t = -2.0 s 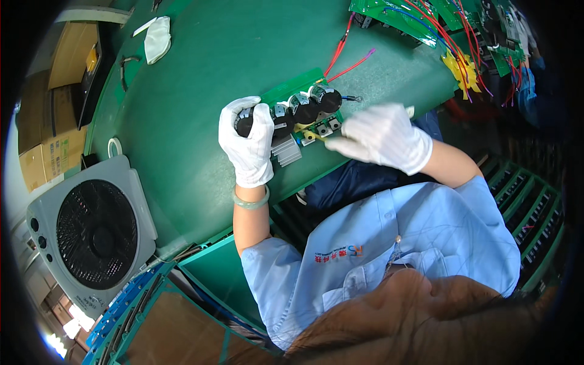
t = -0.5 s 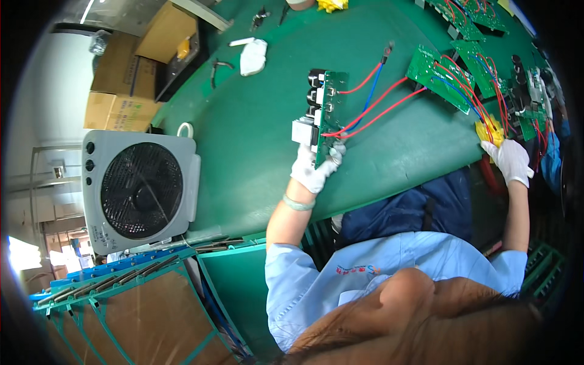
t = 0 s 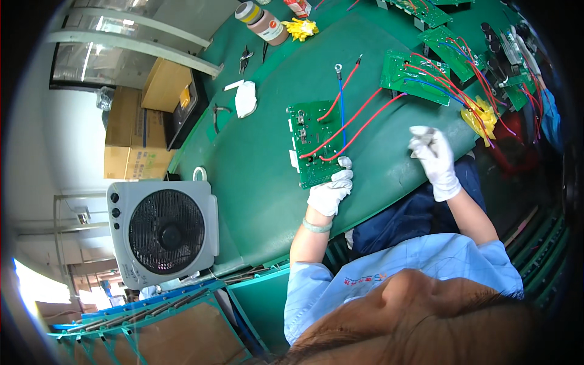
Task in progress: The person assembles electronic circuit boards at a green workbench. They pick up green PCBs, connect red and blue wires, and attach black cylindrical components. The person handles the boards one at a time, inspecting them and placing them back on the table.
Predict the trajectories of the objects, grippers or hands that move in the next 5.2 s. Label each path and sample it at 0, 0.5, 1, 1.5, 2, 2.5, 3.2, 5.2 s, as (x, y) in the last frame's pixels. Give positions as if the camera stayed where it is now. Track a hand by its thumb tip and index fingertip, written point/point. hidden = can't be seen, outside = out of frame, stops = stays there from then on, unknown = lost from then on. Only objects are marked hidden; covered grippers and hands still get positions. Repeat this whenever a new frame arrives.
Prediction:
green circuit board with black capacitors and wires: (316, 143) (312, 144) (314, 141) (309, 141) (309, 140) (307, 138) (308, 139) (294, 144)
blade knife with tape-wrapped handle: (423, 139) (336, 123) (353, 119) (347, 117) (354, 150) (362, 181) (355, 197) (356, 180)
left hand: (323, 161)/(338, 159) (307, 156)/(329, 153) (303, 155)/(319, 152) (301, 154)/(318, 152) (296, 152)/(320, 152) (298, 154)/(324, 152) (302, 157)/(324, 153) (285, 162)/(295, 154)
right hand: (416, 144)/(413, 130) (346, 132)/(343, 117) (362, 127)/(359, 117) (357, 131)/(353, 116) (364, 164)/(354, 151) (373, 186)/(372, 180) (366, 201)/(363, 194) (370, 188)/(363, 182)

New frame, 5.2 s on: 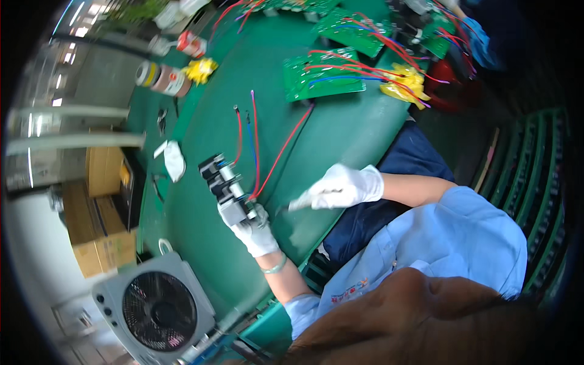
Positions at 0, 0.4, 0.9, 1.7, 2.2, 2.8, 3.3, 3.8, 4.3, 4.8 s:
green circuit board with black capacitors and wires: (230, 191) (263, 204) (270, 204) (275, 199) (275, 198) (268, 202) (269, 200) (272, 201) (277, 198) (279, 197)
blade knife with tape-wrapped handle: (299, 203) (340, 185) (337, 211) (299, 144) (318, 147) (283, 181) (288, 185) (292, 196) (297, 138) (296, 143)
left hand: (229, 211)/(235, 199) (249, 212)/(240, 212) (257, 207)/(247, 210) (255, 200)/(251, 204) (252, 199)/(252, 202) (244, 194)/(248, 197) (247, 195)/(249, 199) (252, 204)/(254, 204) (244, 208)/(247, 199) (245, 210)/(239, 198)
right hand: (317, 206)/(308, 203) (341, 186)/(326, 180) (333, 209)/(323, 202) (290, 164)/(282, 144) (308, 155)/(292, 144) (290, 202)/(251, 162) (290, 201)/(254, 165) (294, 204)/(259, 169) (285, 155)/(273, 148) (290, 156)/(281, 149)

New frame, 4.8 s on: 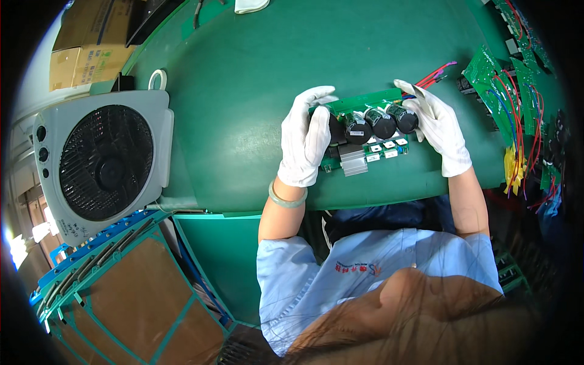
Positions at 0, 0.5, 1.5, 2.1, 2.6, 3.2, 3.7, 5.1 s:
green circuit board with black capacitors and wires: (365, 130) (362, 129) (361, 130) (360, 127) (358, 127) (359, 127) (360, 123) (342, 105)
blade knife with tape-wrapped handle: (423, 101) (422, 104) (383, 145) (393, 142) (462, 138) (459, 131) (488, 136) (470, 138)
left hand: (320, 109)/(324, 91) (311, 105)/(320, 89) (323, 109)/(326, 92) (318, 107)/(322, 88) (313, 95)/(313, 80) (323, 98)/(326, 86) (319, 91)/(320, 81) (300, 116)/(273, 92)
right hand: (407, 104)/(401, 88) (406, 106)/(399, 88) (401, 158)/(387, 140) (414, 153)/(407, 139) (467, 153)/(475, 139) (454, 146)/(457, 137) (477, 142)/(478, 129) (461, 145)/(466, 132)

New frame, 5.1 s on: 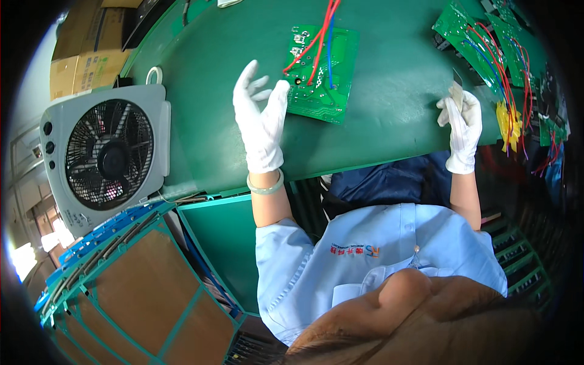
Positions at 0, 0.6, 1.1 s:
blade knife with tape-wrapped handle: (456, 94) (470, 108) hidden
left hand: (280, 85)/(254, 67) (401, 154)/(382, 117) (400, 178)/(401, 170)
right hand: (448, 102)/(451, 89) (454, 104)/(454, 92) (463, 161)/(466, 152)

